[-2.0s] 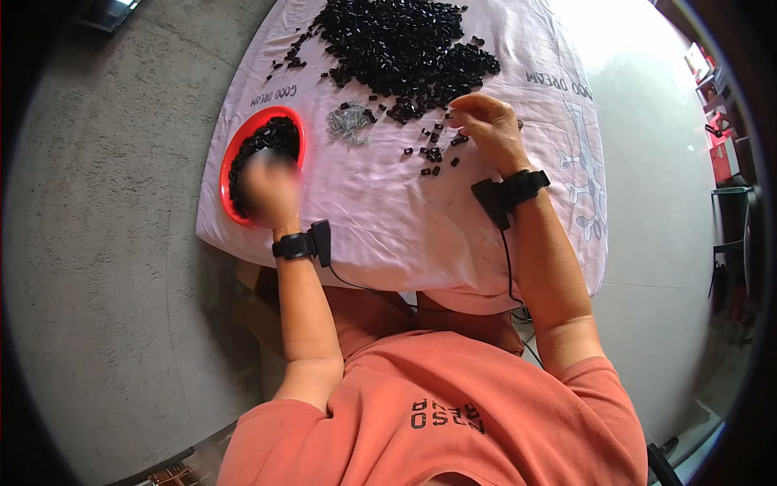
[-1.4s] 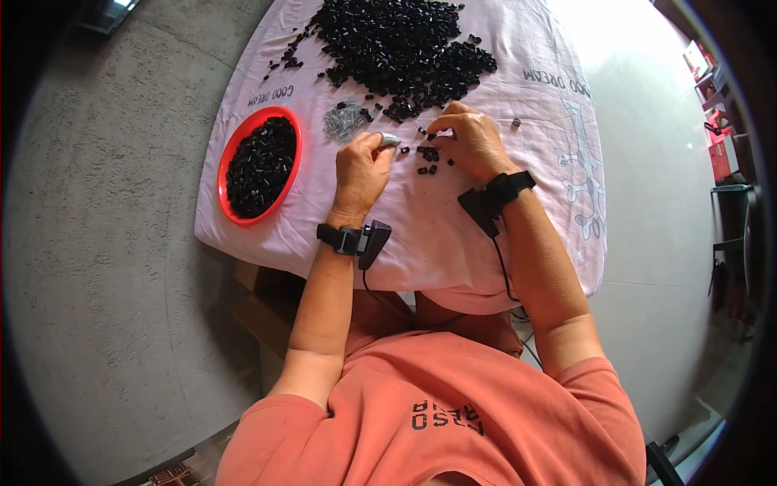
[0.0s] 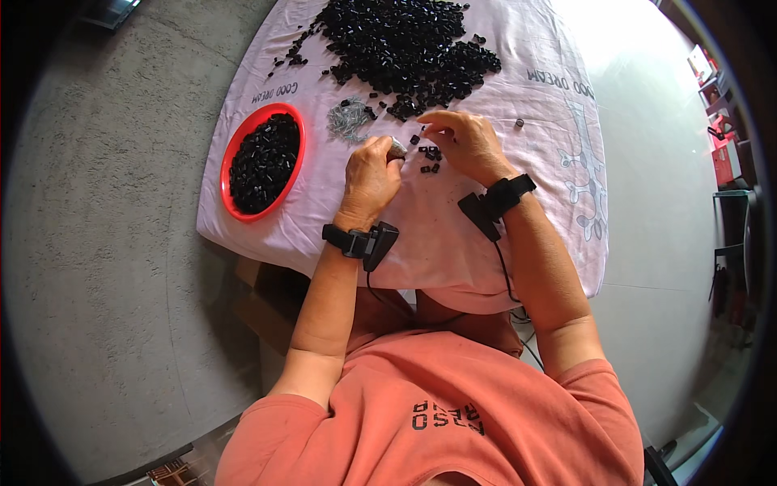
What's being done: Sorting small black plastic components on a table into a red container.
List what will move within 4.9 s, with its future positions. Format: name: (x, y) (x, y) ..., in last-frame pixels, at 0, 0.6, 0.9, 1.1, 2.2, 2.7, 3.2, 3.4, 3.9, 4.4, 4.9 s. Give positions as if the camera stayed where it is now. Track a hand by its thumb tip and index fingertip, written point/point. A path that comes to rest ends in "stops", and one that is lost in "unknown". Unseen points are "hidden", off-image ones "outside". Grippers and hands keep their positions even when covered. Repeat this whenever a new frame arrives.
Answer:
small black plastic component: hidden (420, 135) (411, 138) (412, 135) (427, 118) (423, 119) stops
left hand: (397, 159)/(395, 153) (389, 146)/(394, 138) (406, 137)/(408, 134) (407, 136)/(407, 132) (337, 151)/(341, 142) (340, 149)/(345, 142) (334, 150)/(334, 142) (337, 156)/(342, 147) (332, 157)/(338, 146) (339, 150)/(339, 143) (349, 142)/(341, 140)
right hand: (432, 137)/(421, 122) (425, 140)/(421, 132) (416, 147)/(414, 142) (417, 143)/(414, 141) (428, 121)/(426, 118) (425, 124)/(421, 121) stops

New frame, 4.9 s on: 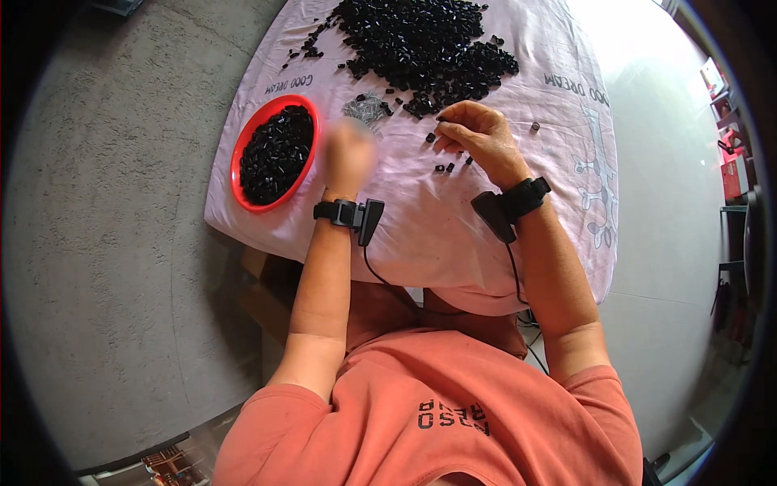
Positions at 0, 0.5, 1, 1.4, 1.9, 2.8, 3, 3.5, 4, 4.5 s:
small black plastic component: (439, 118) (439, 118) (432, 125) (424, 132) (422, 134) (425, 132) (429, 127) (447, 111) (454, 105) (447, 111)
left hand: (365, 136)/(358, 134) (359, 143)/(357, 138) (372, 135)/(377, 128) (413, 120)/(416, 119) (417, 125)/(418, 123) (421, 125)/(416, 128) (426, 123)/(422, 124) (420, 112)/(415, 112) (425, 141)/(425, 131) (421, 140)/(418, 135)
right hand: (442, 123)/(439, 122) (443, 122)/(438, 120) (438, 127)/(430, 125) (431, 134)/(422, 130) (430, 135)/(420, 131) (433, 132)/(422, 130) (437, 127)/(424, 125) (457, 108)/(446, 109) (464, 104)/(454, 105) (457, 109)/(447, 110)

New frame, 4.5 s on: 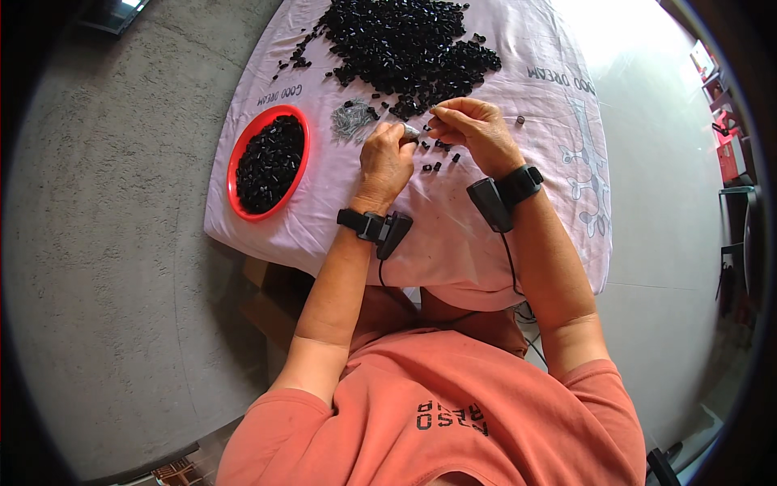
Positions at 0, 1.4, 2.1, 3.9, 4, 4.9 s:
small black plastic component: (431, 112) (412, 129) (410, 135) stops
left hand: (409, 142)/(406, 137) (406, 125)/(408, 122) (401, 128)/(404, 124) (412, 143)/(405, 131) (413, 145)/(406, 131) (414, 147)/(417, 130)
right hand: (440, 109)/(431, 111) (419, 128)/(413, 134) (415, 136)/(408, 135) (419, 138)/(413, 126) stops

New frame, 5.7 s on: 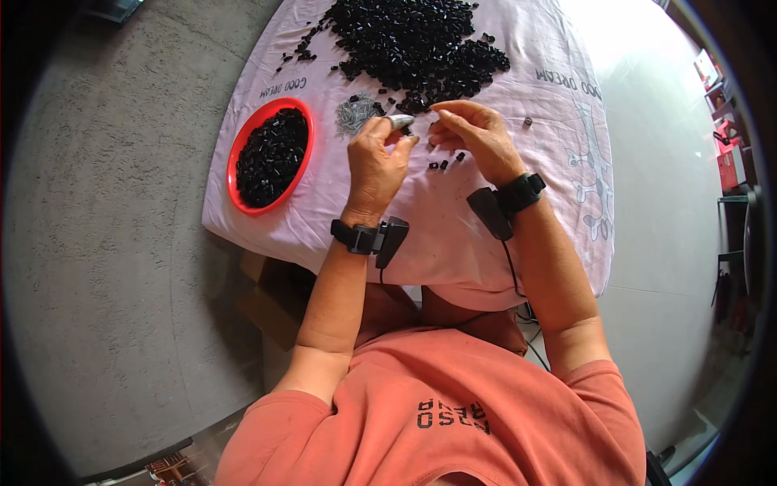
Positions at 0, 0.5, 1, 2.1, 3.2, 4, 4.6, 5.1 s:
left hand: (410, 138)/(406, 123) (309, 144)/(301, 143) (312, 143)/(306, 135) (384, 152)/(386, 147) stops
right hand: (444, 111)/(433, 113) (441, 140)/(439, 131) (467, 123)/(460, 112) (477, 103)/(471, 97) (448, 141)/(449, 130) (508, 110)/(499, 99) (480, 125)/(459, 119) (485, 123)/(468, 121)

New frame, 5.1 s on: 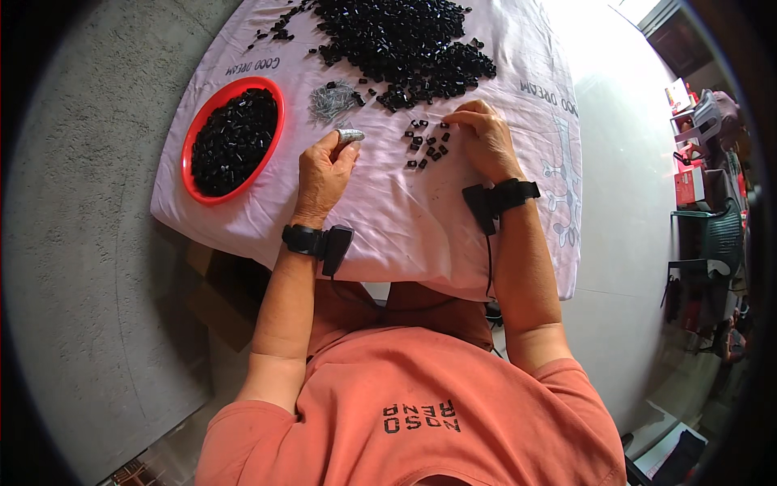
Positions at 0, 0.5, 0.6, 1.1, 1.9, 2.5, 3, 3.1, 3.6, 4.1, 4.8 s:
small black plastic component: hidden hidden hidden (414, 148) (414, 148) (414, 148) (395, 158) (394, 157) (386, 158) stops
left hand: (356, 146)/(359, 139) (399, 145)/(415, 139) (398, 146)/(411, 140) (383, 140)/(390, 132) (368, 132)/(379, 121) (368, 152)/(383, 137) (354, 134)/(368, 125) (359, 122)/(370, 110) (369, 111)/(388, 95) (358, 113)/(376, 100) (359, 112)/(379, 101)
right hand: (464, 125)/(448, 122) (465, 125)/(446, 115) (464, 125)/(444, 116) (453, 122)/(433, 105) (427, 135)/(406, 127) (429, 125)/(411, 106) (411, 164)/(400, 153) (410, 169)/(399, 155) (412, 163)/(405, 150) (442, 120)/(429, 105) (432, 131)/(416, 125)

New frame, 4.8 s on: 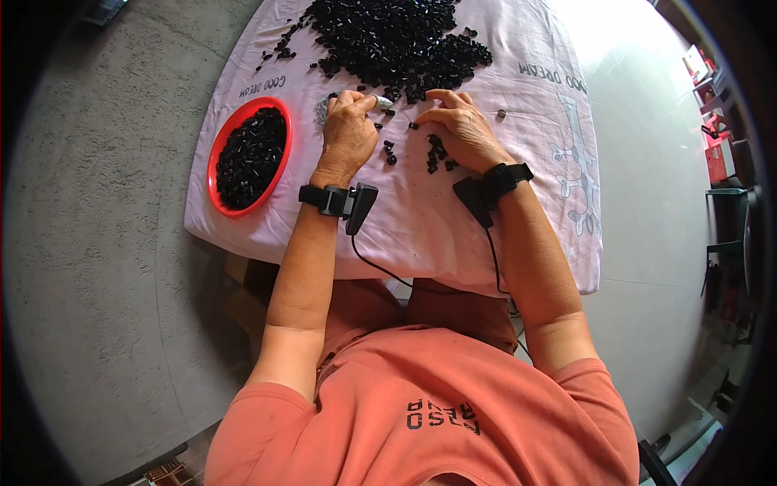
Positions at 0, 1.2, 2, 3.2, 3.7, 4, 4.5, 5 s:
small black plastic component: (414, 125) (410, 139) (410, 139) (410, 139) (410, 139) (414, 144) (422, 150) (422, 150)
left hand: (361, 119)/(380, 105) (353, 142)/(374, 130) (374, 166)/(385, 159) (383, 160)/(393, 149) (368, 133)/(382, 118) (349, 134)/(363, 125) (350, 117)/(363, 104) (340, 111)/(347, 102)
right hand: (435, 127)/(419, 123) (437, 130)/(422, 133) (433, 127)/(423, 125) (437, 127)/(420, 124) (436, 132)/(410, 131) (435, 136)/(408, 138) (440, 134)/(425, 140) (437, 132)/(413, 132)

